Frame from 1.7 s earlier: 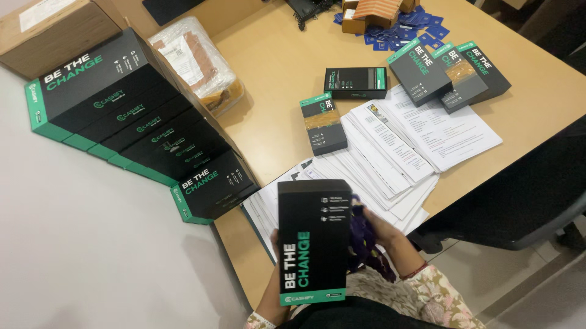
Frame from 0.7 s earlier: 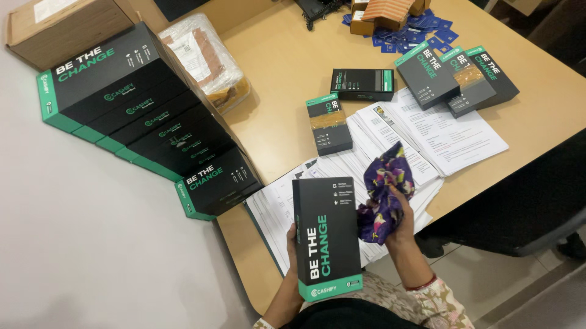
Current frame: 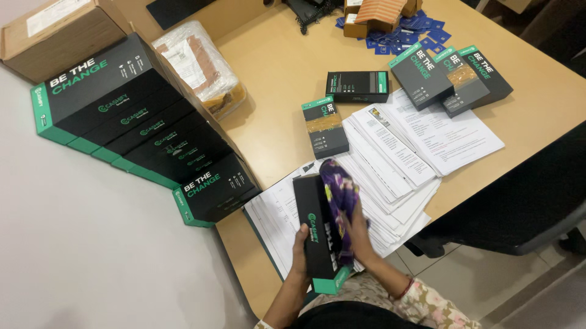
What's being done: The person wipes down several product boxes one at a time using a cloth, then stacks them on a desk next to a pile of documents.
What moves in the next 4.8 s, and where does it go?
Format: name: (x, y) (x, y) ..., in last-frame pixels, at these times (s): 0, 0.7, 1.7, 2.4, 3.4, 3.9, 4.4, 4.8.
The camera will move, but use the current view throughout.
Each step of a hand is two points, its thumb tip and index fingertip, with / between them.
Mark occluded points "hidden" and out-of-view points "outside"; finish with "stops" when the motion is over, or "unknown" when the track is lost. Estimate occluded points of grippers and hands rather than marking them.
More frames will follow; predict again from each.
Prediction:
black and green Cashify box: (322, 233) (341, 237) (296, 214) (279, 210) (289, 223) (312, 234) (313, 233) (320, 228)
purple floral cloth: (341, 203) (343, 194) (322, 242) (350, 197) (340, 226) (315, 234) (352, 231) (347, 216)
left hand: (306, 224)/(328, 221) (334, 230)/(327, 206) (288, 238)/(282, 216) (264, 222)/(278, 203) (258, 225)/(279, 214) (302, 233)/(319, 221) (278, 221)/(292, 216) (327, 239)/(296, 198)
right hand: (341, 210)/(356, 186) (339, 198)/(353, 174) (328, 220)/(313, 226) (346, 211)/(355, 194) (339, 222)/(336, 214) (301, 250)/(307, 214) (331, 218)/(319, 222) (343, 214)/(335, 210)

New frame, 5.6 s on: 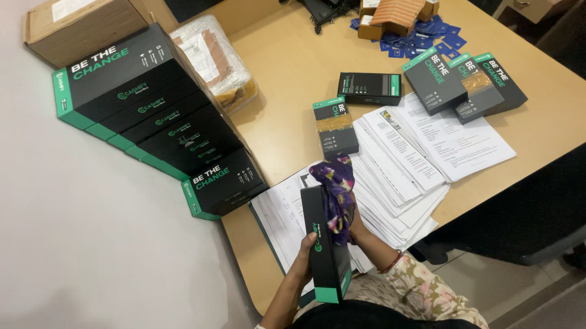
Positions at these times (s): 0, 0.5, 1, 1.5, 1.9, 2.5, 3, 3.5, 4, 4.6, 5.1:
black and green Cashify box: (325, 244) (310, 226) (335, 240) (279, 218) (293, 202) (305, 221) (304, 235) (273, 218) (279, 213) (279, 220) (226, 177)
purple floral cloth: (336, 194) (324, 217) (349, 187) (322, 240) (324, 258) (318, 244) (347, 196) (356, 188) stops
left hand: (312, 233)/(330, 234) (305, 219)/(314, 214) (335, 248)/(318, 203) (271, 231)/(273, 213) (305, 236)/(272, 198) (294, 226)/(318, 221) (268, 231)/(290, 222) (248, 237)/(262, 222) (249, 231)/(245, 224) (241, 221)/(216, 213) (238, 225)/(218, 219)
right hand: (328, 212)/(334, 185) (312, 230)/(313, 213) (348, 186)/(336, 185) (313, 231)/(304, 230) (313, 236)/(305, 233) (318, 242)/(321, 222) (350, 192)/(360, 191) (301, 241)/(296, 210) (308, 200)/(302, 195) (285, 193)/(277, 178) (250, 181)/(256, 152)

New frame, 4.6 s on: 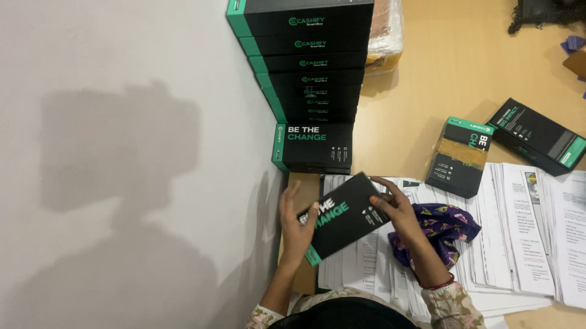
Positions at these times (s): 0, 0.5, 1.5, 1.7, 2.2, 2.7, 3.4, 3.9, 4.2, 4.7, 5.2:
black and green Cashify box: (342, 218) (317, 145) (309, 139) stops
purple floral cloth: (440, 233) (440, 233) (440, 233) (440, 233) (440, 233) (440, 233) (440, 233) (430, 222) (427, 225) (420, 249) (403, 206)
black and green Cashify box: outside outside outside outside outside outside (575, 189) (391, 242) (385, 238) (411, 240) (403, 237)
left hand: (314, 205)/(298, 183) (308, 205)/(294, 187) (329, 230)/(330, 214) (343, 239)/(345, 225) (435, 278)/(438, 261) (472, 260)/(475, 246) (479, 221)/(467, 195) (384, 235)/(389, 233) (370, 230)/(378, 226) (408, 220)/(416, 220) (375, 213)/(397, 222)
right hand: (368, 203)/(367, 182) (341, 169)/(363, 142) (347, 199)/(368, 171) (384, 238)/(386, 228) (479, 259)/(481, 251) outside outside (427, 259)/(444, 232) (455, 224)/(457, 203) (413, 259)/(422, 229) (395, 212)/(404, 192)

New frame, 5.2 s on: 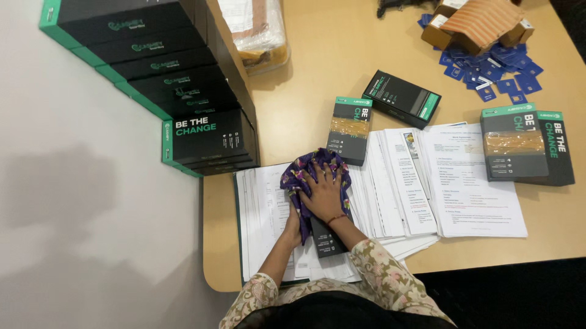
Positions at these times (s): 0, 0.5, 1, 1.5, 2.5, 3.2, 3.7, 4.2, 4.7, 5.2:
purple floral cloth: (313, 186) (332, 214) (376, 204) (330, 202) (326, 181) (340, 249) (329, 224) (321, 208) (318, 208) (327, 240)
black and green Cashify box: (325, 215) (336, 226) (336, 219) (334, 225) (334, 220) (334, 222) (336, 222) (340, 225) (340, 224) (335, 218)
left hand: (292, 198)/(317, 202) (302, 201)/(324, 205) (302, 200)/(324, 206) (302, 202)/(323, 206) (310, 206)/(328, 210) (301, 204)/(327, 214) (316, 210)/(329, 210) (314, 211)/(327, 211) (313, 210)/(326, 209) (307, 203)/(326, 211)
right hand: (300, 192)/(305, 172) (317, 229)/(332, 208) (368, 238)/(376, 210) (307, 215)/(316, 190) (310, 204)/(316, 178) (357, 241)/(350, 231) (308, 223)/(324, 193) (305, 226)/(316, 195) (310, 218)/(320, 197) (306, 249)/(310, 210)

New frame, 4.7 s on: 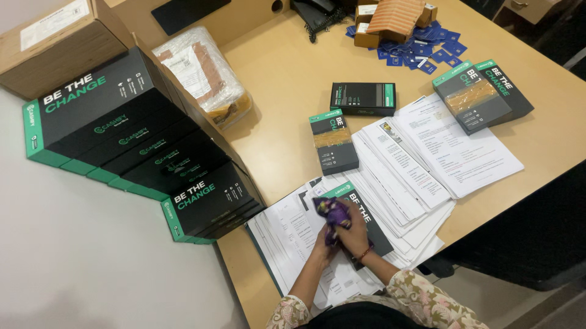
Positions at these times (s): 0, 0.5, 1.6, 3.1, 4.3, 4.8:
purple floral cloth: (333, 218) (356, 242) (346, 213) (357, 236) (342, 205) (343, 237)
black and green Cashify box: (357, 225) (350, 222) (354, 230) (349, 230) (344, 230) (343, 228)
left hand: (329, 222)/(339, 217) (321, 218)/(340, 219) (313, 220)/(340, 218) (362, 256)/(337, 213) (367, 266)/(336, 227) (365, 280)/(350, 246)
right hand: (333, 227)/(334, 203) (343, 258)/(331, 220) (344, 217)/(341, 196) (363, 246)/(365, 218) (334, 217)/(327, 193) (344, 255)/(331, 223)

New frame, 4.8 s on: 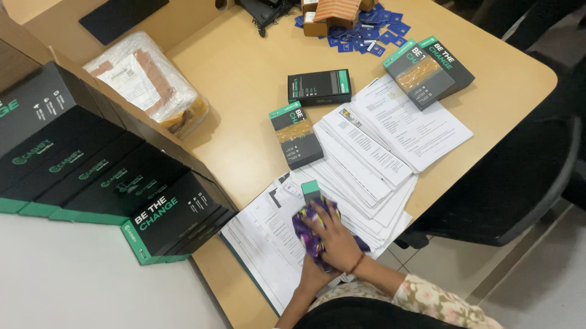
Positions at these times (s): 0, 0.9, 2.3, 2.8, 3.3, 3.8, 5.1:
purple floral cloth: (318, 230) (315, 235) (309, 242) (304, 228) (306, 232) (317, 259) (319, 260)
black and green Cashify box: (318, 222) (315, 220) (304, 224) (317, 243) (310, 239) (292, 228) (292, 227)
left hand: (345, 270)/(327, 239) (342, 259)/(324, 230) (329, 257)/(288, 206) (336, 267)/(311, 218) (327, 247)/(305, 213) (264, 219)/(254, 205) (268, 220)/(263, 213)
right hand: (320, 248)/(304, 218) (315, 253)/(298, 225) (303, 250)/(293, 219) (290, 211)/(278, 198) (306, 244)/(295, 214) (320, 276)/(308, 253) (323, 276)/(302, 249)

